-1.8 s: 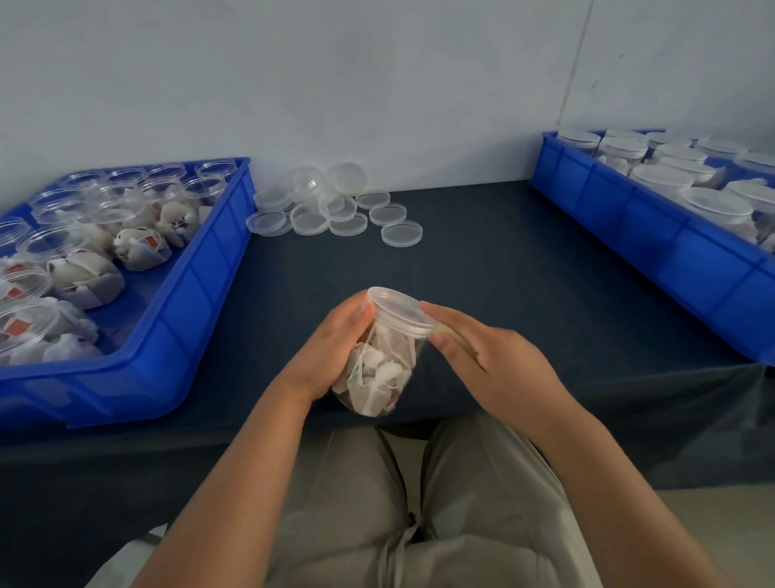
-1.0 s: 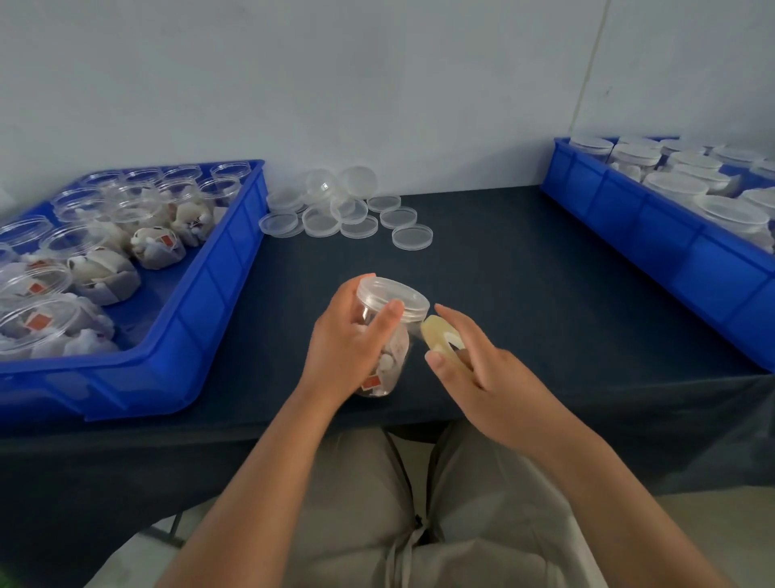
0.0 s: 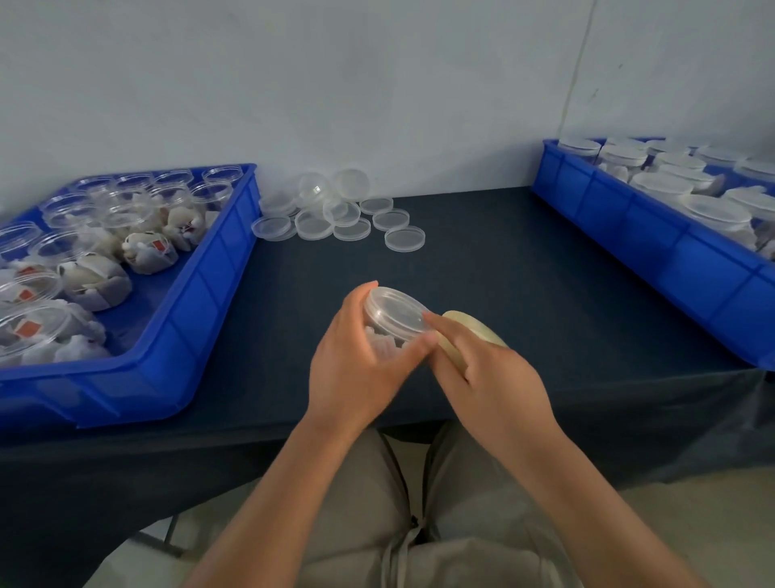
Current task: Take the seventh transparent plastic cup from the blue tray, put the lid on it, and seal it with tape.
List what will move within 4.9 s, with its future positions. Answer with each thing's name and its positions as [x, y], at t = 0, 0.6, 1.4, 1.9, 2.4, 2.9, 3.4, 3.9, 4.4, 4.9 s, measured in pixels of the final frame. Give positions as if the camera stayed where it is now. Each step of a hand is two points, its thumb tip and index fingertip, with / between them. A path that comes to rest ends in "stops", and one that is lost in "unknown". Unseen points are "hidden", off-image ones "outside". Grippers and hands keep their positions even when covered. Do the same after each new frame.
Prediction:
lidded clear plastic cup of tea bags: [387, 339] [384, 359] [384, 349] [390, 342] [370, 333] [385, 350] [377, 344] [376, 343] [377, 346] [406, 345]
yellowish tape roll: [472, 341] [455, 342] [451, 345] [460, 336] [475, 333] [494, 317] [482, 320] stops
left hand: [435, 333]/[380, 282] [376, 300]/[395, 301] [416, 323]/[381, 281] [430, 323]/[379, 287] [404, 303]/[354, 280] [401, 331]/[361, 302] [389, 313]/[357, 289] [368, 297]/[363, 284] [349, 293]/[369, 280] [375, 300]/[376, 271]
right hand: [434, 345]/[425, 309] [439, 346]/[428, 309] [433, 347]/[413, 342] [435, 329]/[434, 336] [430, 323]/[419, 313] [448, 315]/[443, 306] [422, 310]/[421, 290] [397, 312]/[398, 284] [407, 305]/[405, 296] [395, 346]/[420, 301]

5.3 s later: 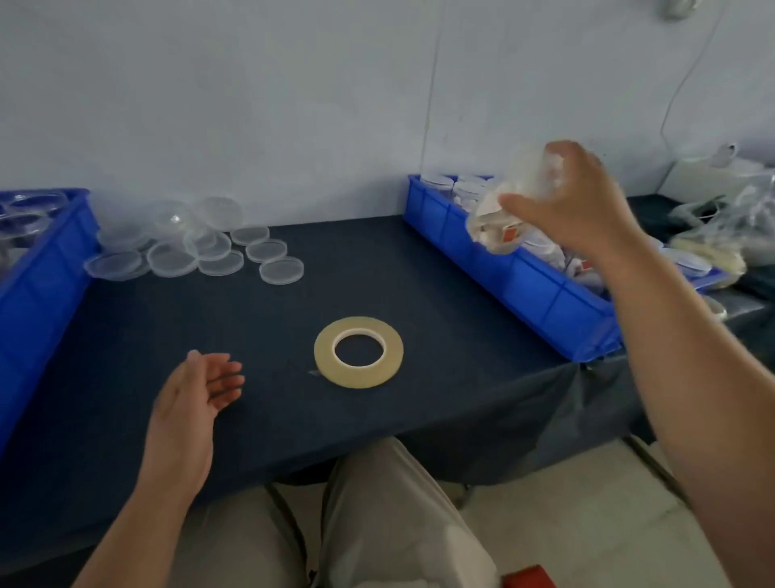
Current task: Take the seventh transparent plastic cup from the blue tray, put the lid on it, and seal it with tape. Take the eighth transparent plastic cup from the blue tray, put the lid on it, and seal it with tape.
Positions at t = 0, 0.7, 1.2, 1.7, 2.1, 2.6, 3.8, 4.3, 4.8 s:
lidded clear plastic cup of tea bags: [513, 204] [573, 264] [537, 244] [525, 240] [516, 237] stops
clear plastic cup of tea bags: outside outside outside outside outside outside [8, 301] [224, 362] [245, 350]
left hand: [193, 355]/[228, 359] [219, 362]/[241, 366] [226, 364]/[246, 370] [226, 363]/[246, 369] [231, 363]/[248, 382] [127, 337]/[130, 358] [39, 296]/[85, 277] [242, 309]/[257, 279] [269, 295]/[289, 291]
right hand: [499, 200]/[542, 150] [553, 251]/[569, 247] [521, 224]/[554, 241] [493, 195]/[508, 191] [269, 371]/[291, 396] [259, 384]/[286, 410] [254, 388]/[279, 411] [226, 400]/[264, 349] [228, 402]/[276, 332]

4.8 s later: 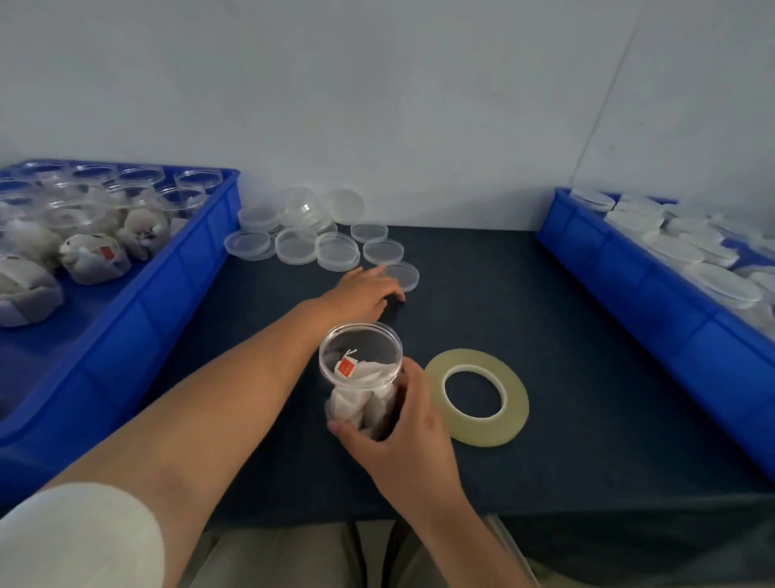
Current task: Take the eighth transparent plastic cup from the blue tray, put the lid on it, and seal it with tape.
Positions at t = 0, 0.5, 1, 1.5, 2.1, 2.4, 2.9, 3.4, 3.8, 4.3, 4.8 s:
clear plastic cup of tea bags: [362, 382] [360, 384] [354, 395] [354, 395] [360, 399] [365, 401] [354, 412] [345, 412] [349, 413] [353, 414] [359, 412]
round translucent plastic lid: [398, 278] [320, 348] [243, 367] [243, 349] [364, 355] [366, 362] [362, 371] [342, 370] [370, 366] [360, 374] [362, 375]
left hand: [380, 301]/[400, 300] [343, 353]/[340, 341] [241, 339]/[239, 327] [262, 328]/[262, 308] [399, 404]/[392, 327] [411, 431]/[398, 341] [405, 376]/[410, 365] [346, 417]/[344, 313] [427, 367]/[375, 341] [394, 378]/[397, 358] [406, 387]/[373, 328]
right hand: [330, 428]/[391, 357] [329, 428]/[381, 374] [322, 427]/[380, 375] [323, 428]/[378, 370] [321, 437]/[365, 386] [330, 436]/[367, 387] [320, 436]/[359, 373] [314, 442]/[355, 376] [325, 444]/[354, 392] [313, 448]/[353, 377] [320, 451]/[356, 380]

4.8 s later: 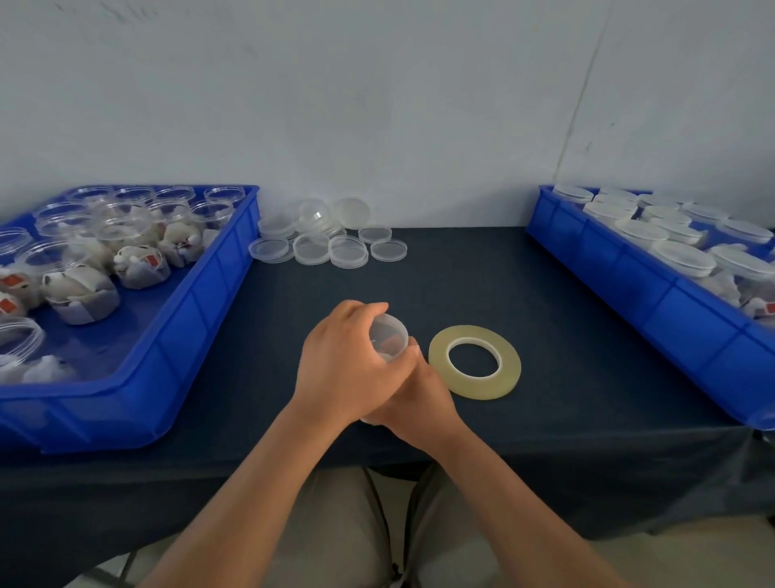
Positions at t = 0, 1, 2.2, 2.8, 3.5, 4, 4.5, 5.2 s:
yellowish tape roll: [475, 361] [475, 361] [441, 395] [444, 447] [475, 373] [462, 389] stops
clear plastic cup of tea bags: [378, 369] [370, 362] [371, 364] [371, 364] [371, 364] [389, 397] stops
round translucent plastic lid: [379, 336] [368, 333] [369, 332] [369, 332] [369, 332] [401, 353] stops
left hand: [415, 343]/[386, 302] [393, 371]/[357, 313] [414, 389]/[400, 362] [412, 387]/[414, 383] [391, 368]/[337, 316] [393, 364]/[376, 314] [434, 389]/[382, 317] [421, 369]/[380, 319]
right hand: [348, 400]/[374, 347] [475, 327]/[483, 306] [435, 411]/[458, 402] [429, 405]/[418, 375] [445, 385]/[446, 411] [434, 389]/[435, 419] stops

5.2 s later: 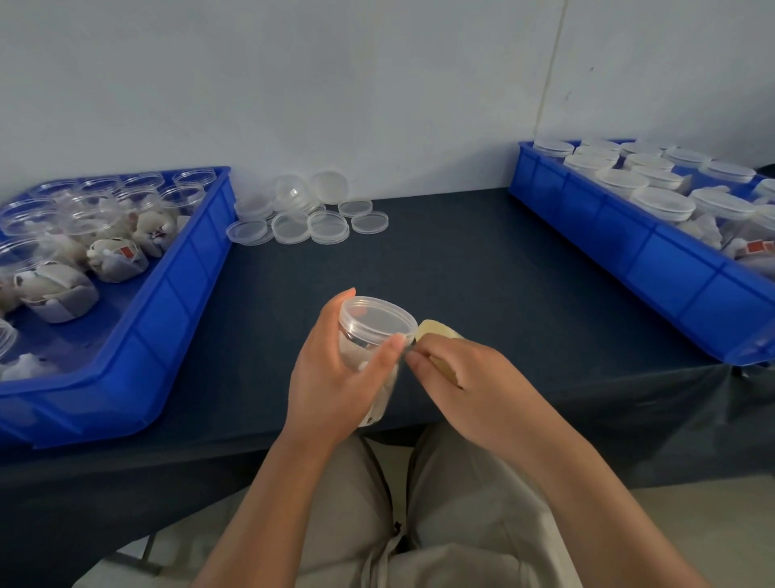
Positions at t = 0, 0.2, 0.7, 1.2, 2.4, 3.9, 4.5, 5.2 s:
yellowish tape roll: [442, 352] [440, 363] [445, 344] [445, 354] [439, 353] [434, 360] [432, 356] [412, 371]
clear plastic cup of tea bags: [371, 361] [365, 361] [370, 372] [375, 369] [366, 365] [368, 356] [361, 369] [348, 356]
round translucent plastic lid: [378, 320] [372, 318] [383, 325] [391, 322] [387, 322] [381, 323] [377, 326] [358, 322]
left hand: [396, 334]/[355, 289] [380, 333]/[354, 286] [370, 316]/[379, 301] [359, 310]/[367, 299] [358, 296]/[363, 289] [405, 347]/[376, 308] [349, 305]/[378, 318] [375, 332]/[346, 305]
right hand: [411, 354]/[414, 379] [413, 358]/[397, 356] [430, 345]/[422, 319] [420, 348]/[414, 314] [417, 346]/[410, 313] [404, 355]/[404, 315] [413, 355]/[402, 314] [382, 380]/[384, 323]

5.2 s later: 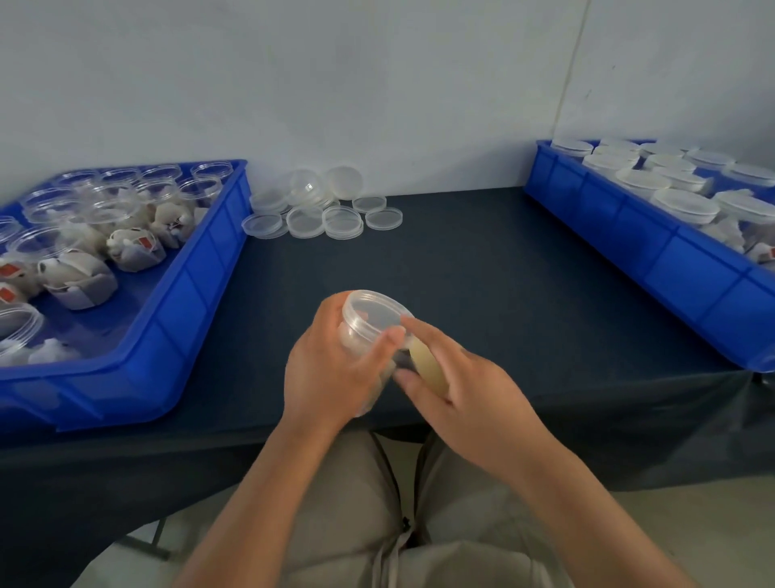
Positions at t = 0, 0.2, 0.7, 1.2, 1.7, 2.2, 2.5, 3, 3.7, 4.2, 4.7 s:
yellowish tape roll: [431, 366] [424, 360] [453, 356] [443, 363] [470, 347] [457, 352] [459, 353] [474, 352] [468, 328] stops
clear plastic cup of tea bags: [367, 349] [354, 356] [375, 368] [375, 350] [371, 361] [366, 365] [374, 366] [360, 351] [333, 369] [358, 362] [383, 393]
round translucent plastic lid: [378, 316] [363, 317] [390, 323] [388, 316] [396, 322] [383, 325] [390, 326] [375, 314] [329, 319] [357, 313] [388, 336]
left hand: [395, 326]/[366, 299] [348, 310]/[361, 302] [364, 296]/[392, 304] [413, 322]/[373, 282] [388, 300]/[401, 301] [392, 353]/[383, 300] [401, 359]/[389, 304] [395, 345]/[368, 292] [335, 338]/[328, 305] [363, 325]/[354, 299] [382, 333]/[399, 341]
right hand: [401, 375]/[403, 318] [410, 367]/[416, 309] [421, 358]/[415, 317] [413, 363]/[414, 323] [440, 359]/[432, 346] [432, 362]/[420, 370] [429, 352]/[419, 345] [418, 327]/[410, 336] [418, 326]/[416, 301] [410, 330]/[412, 311] [413, 351]/[415, 347]

